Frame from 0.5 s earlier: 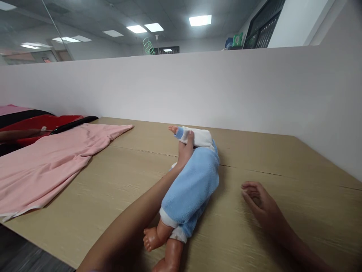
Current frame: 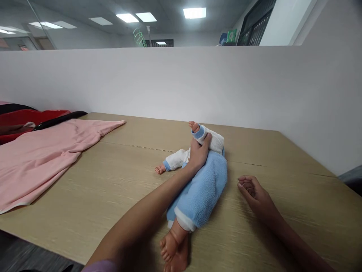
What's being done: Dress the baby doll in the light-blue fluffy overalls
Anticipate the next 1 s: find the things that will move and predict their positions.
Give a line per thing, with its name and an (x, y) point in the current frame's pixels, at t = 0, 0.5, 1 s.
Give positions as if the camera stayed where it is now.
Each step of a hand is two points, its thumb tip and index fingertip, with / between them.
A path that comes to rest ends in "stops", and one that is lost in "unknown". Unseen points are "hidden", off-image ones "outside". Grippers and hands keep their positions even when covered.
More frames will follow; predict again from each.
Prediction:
light-blue fluffy overalls: (203, 186) (210, 194) (212, 196)
baby doll: (205, 172) (209, 180) (212, 181)
left hand: (211, 134)/(208, 132) (232, 149)/(227, 141) (247, 180)/(247, 163)
right hand: (239, 184)/(240, 180) (238, 184)/(239, 168) (265, 170)/(244, 173)

